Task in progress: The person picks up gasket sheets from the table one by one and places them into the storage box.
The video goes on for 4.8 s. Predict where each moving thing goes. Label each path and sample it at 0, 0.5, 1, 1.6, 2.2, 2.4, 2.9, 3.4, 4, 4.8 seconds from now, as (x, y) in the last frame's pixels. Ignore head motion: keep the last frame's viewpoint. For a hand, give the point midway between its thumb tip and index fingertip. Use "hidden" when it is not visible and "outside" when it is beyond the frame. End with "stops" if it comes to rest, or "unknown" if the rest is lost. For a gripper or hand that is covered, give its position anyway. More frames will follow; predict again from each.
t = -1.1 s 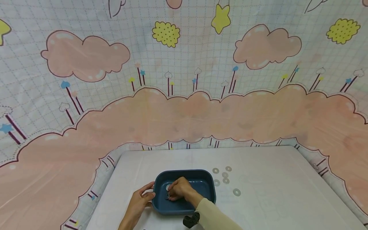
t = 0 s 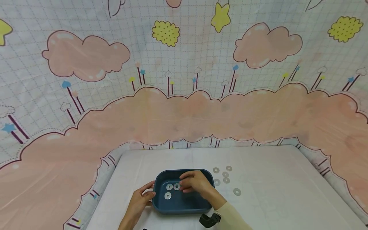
right hand: (176, 180) (187, 176) (203, 173) (219, 171) (230, 174) (232, 176) (233, 184) (232, 190) (233, 192) (235, 189)

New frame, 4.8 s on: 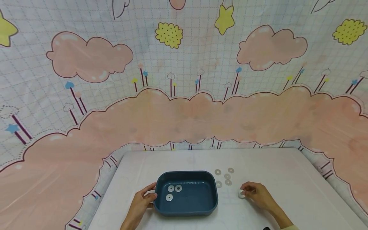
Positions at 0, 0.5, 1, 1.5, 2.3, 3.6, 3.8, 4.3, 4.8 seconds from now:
silver metal washer: (241, 194) (239, 190) (232, 184) (223, 179) (208, 177) (185, 184) (183, 186) (179, 190) (179, 194)
right hand: (238, 191) (234, 188) (227, 181) (220, 176) (205, 174) (182, 181) (181, 183) (176, 188) (176, 192)

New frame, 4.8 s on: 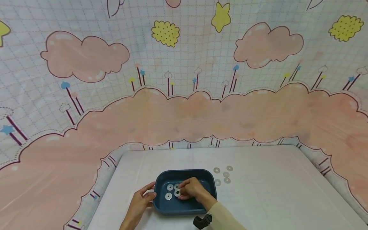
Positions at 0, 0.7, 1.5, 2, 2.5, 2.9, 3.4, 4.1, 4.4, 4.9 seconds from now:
right hand: (175, 190) (176, 190) (178, 188) (182, 184) (195, 178) (206, 174) (220, 171) (229, 167) stops

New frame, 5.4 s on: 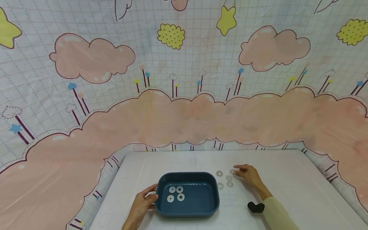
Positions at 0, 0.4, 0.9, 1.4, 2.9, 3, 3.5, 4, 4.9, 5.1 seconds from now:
silver metal washer: (233, 171) (233, 171) (232, 171) (234, 172) (233, 174) (232, 174) (227, 174) (219, 174) (201, 177) (197, 178)
right hand: (230, 170) (230, 170) (230, 171) (231, 171) (230, 171) (229, 171) (224, 171) (216, 172) (199, 174) (195, 175)

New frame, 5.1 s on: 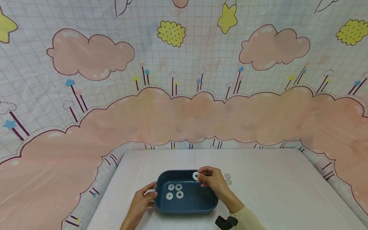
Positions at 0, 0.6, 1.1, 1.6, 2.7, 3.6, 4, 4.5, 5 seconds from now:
silver metal washer: (196, 176) (189, 179) (187, 183) (188, 186) stops
right hand: (194, 173) (186, 177) (185, 181) (185, 185) (186, 184) (196, 177) (206, 175) (220, 174) (228, 171)

